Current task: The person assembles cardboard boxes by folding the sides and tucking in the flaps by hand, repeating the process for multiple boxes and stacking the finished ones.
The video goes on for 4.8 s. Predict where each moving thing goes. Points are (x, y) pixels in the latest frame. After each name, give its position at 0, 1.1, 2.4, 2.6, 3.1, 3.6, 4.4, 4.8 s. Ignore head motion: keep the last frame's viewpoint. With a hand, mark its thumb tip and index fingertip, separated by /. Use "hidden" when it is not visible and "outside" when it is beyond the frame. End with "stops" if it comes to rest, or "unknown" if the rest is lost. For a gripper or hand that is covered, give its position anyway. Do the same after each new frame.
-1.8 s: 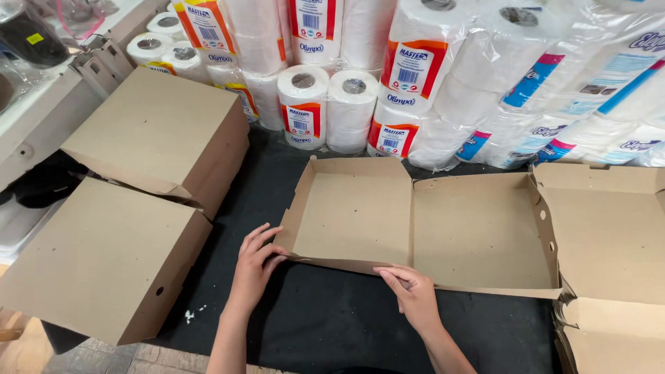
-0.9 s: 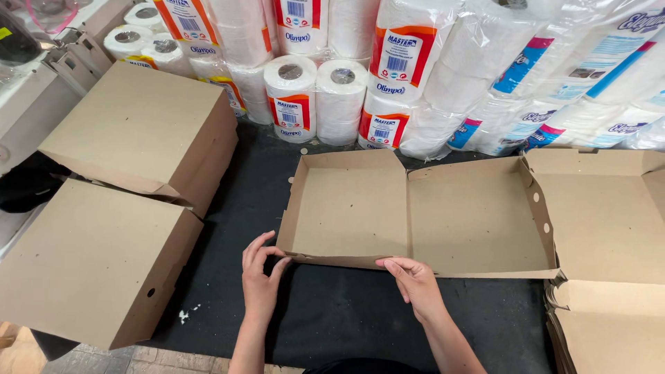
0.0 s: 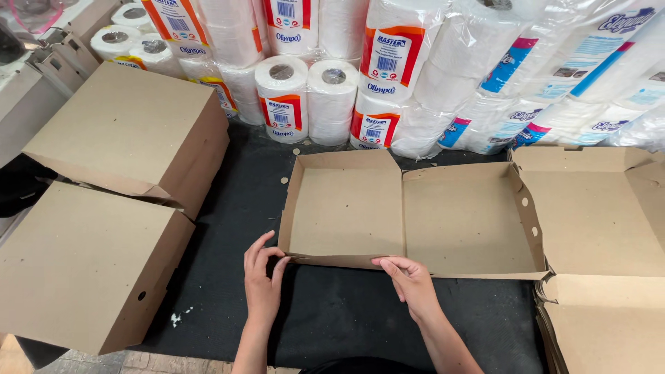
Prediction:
brown cardboard pizza box: (403, 216) (442, 231) (385, 227) (386, 228) (359, 231) (129, 342) (13, 289) (7, 287)
brown cardboard pizza box: (608, 260) (608, 260) (608, 260) (608, 260) (608, 260) (409, 351) outside outside
left hand: (288, 257)/(288, 259) (376, 200)/(374, 142) (296, 266)/(303, 243) (320, 269)/(315, 247) (302, 284)/(296, 257) outside (128, 326)/(61, 320) (126, 323)/(59, 316)
right hand: (382, 262)/(373, 262) (481, 277)/(486, 256) (450, 278)/(449, 256) (451, 278)/(448, 260) (419, 274)/(424, 257) (282, 273)/(275, 250) (160, 202)/(149, 191) (153, 205)/(145, 190)

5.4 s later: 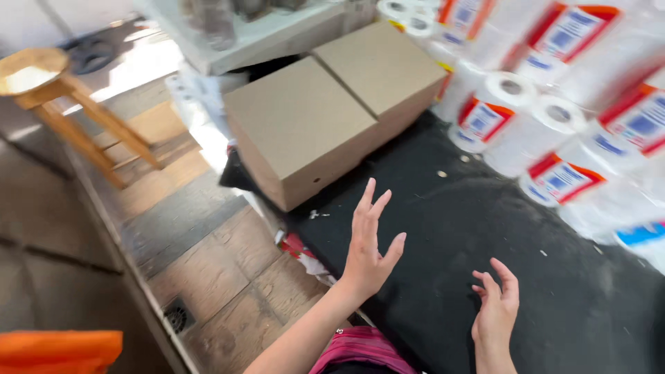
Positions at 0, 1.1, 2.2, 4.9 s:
left hand: (401, 234)/(389, 195) outside outside (590, 195)/(585, 193)
right hand: (487, 272)/(495, 260) outside outside outside

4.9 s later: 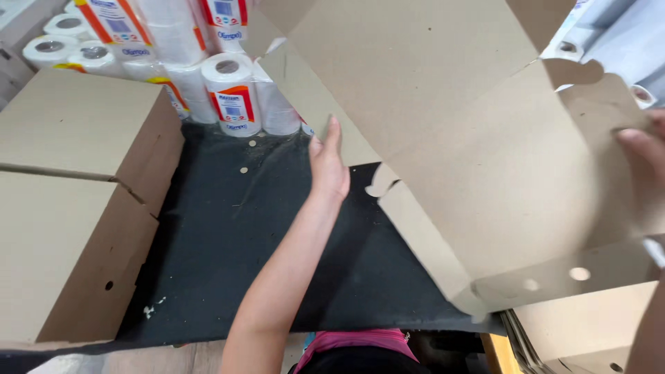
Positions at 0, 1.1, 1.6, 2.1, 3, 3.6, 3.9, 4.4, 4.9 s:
brown cardboard pizza box: (457, 135) (338, 151) stops
left hand: (330, 120)/(331, 119) (275, 97)/(278, 94) (290, 156)/(281, 142) (349, 282)/(352, 275) (348, 259)/(346, 254) (348, 260)/(346, 255) (348, 259)/(347, 255) (347, 262)/(346, 256) (272, 253)/(273, 247)
right hand: (606, 123)/(609, 115) (396, 213)/(397, 203) (397, 211)/(406, 196) (427, 240)/(414, 228) (410, 248)/(405, 248) (399, 245)/(398, 241) (386, 246)/(385, 241) (385, 248)/(388, 245) (317, 258)/(316, 246)

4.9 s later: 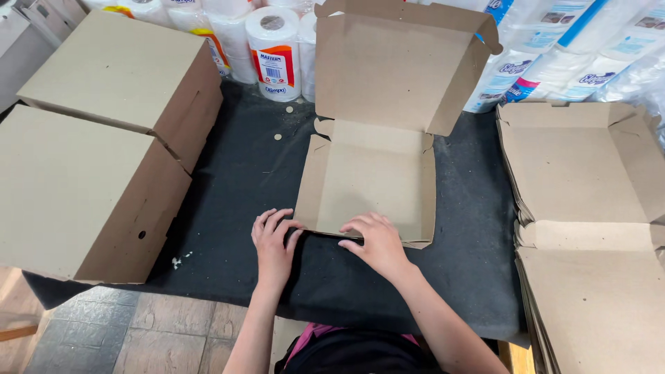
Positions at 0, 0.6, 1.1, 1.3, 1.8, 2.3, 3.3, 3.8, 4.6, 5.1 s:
brown cardboard pizza box: (379, 137) (380, 133) (381, 132) (381, 142) (388, 159) (442, 177) (436, 172) (425, 167) (369, 178) (350, 179)
left hand: (297, 230)/(298, 224) (327, 225)/(322, 225) (334, 235)/(333, 227) (297, 233)/(298, 229) (348, 250)/(352, 224) (355, 210)/(353, 209) (353, 209)/(351, 211) (351, 209)/(351, 211) (288, 216)/(286, 216) (362, 248)/(381, 223)
right hand: (342, 243)/(342, 231) (348, 224)/(349, 231) (372, 207)/(375, 190) (432, 163)/(465, 141) (459, 178)/(454, 176) (497, 234)/(501, 229) (430, 228)/(434, 222) (410, 214)/(416, 215) (462, 253)/(462, 260) (462, 247)/(462, 231)

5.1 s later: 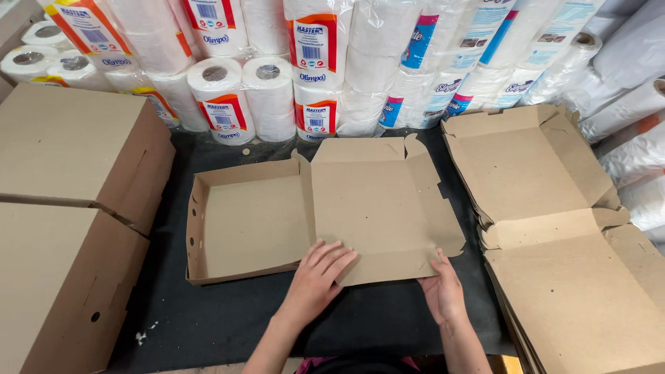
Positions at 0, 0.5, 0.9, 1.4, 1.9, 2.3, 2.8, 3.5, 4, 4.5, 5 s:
brown cardboard pizza box: (317, 213) (319, 208) (316, 209) (314, 210) (313, 209) (342, 208) (348, 181) (286, 187) (307, 200) (308, 200) (313, 202)
left hand: (340, 282)/(352, 254) (352, 255)/(352, 254) (350, 253)/(350, 254) (351, 256)/(350, 257) (357, 237)/(360, 232) (359, 139)/(346, 106) (321, 89)/(300, 103) (187, 222)/(185, 210) (235, 261)/(227, 264) (301, 260)/(306, 241) (325, 246)/(319, 249)
right hand: (435, 261)/(433, 244) (458, 259)/(459, 249) (446, 255)/(442, 253) (427, 258)/(426, 257) (432, 243)/(439, 228) (478, 245)/(483, 213) (501, 233)/(520, 204) (357, 273)/(352, 259) (374, 254)/(370, 250) (379, 248)/(384, 249) (382, 241)/(396, 249)

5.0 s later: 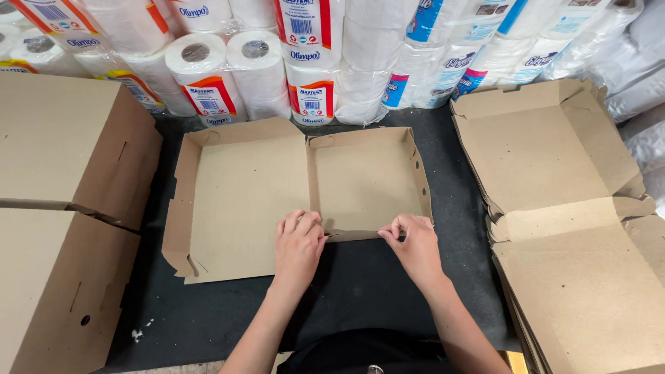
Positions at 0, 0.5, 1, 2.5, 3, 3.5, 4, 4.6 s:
brown cardboard pizza box: (310, 192) (311, 189) (358, 204) (358, 189) (358, 191) (354, 196) (332, 189) (355, 201)
left hand: (324, 238)/(316, 242) (324, 238)/(317, 240) (327, 295)/(334, 258) (240, 251)/(237, 252) (245, 249)/(248, 249) (232, 247)/(209, 235) (246, 151)/(183, 118) (300, 242)/(287, 194)
right hand: (383, 233)/(398, 243) (386, 235)/(400, 245) (437, 246)/(445, 254) (351, 243)/(347, 244) (350, 245)/(345, 244) (352, 249)/(347, 250) (435, 223)/(443, 201) (441, 235)/(423, 219)

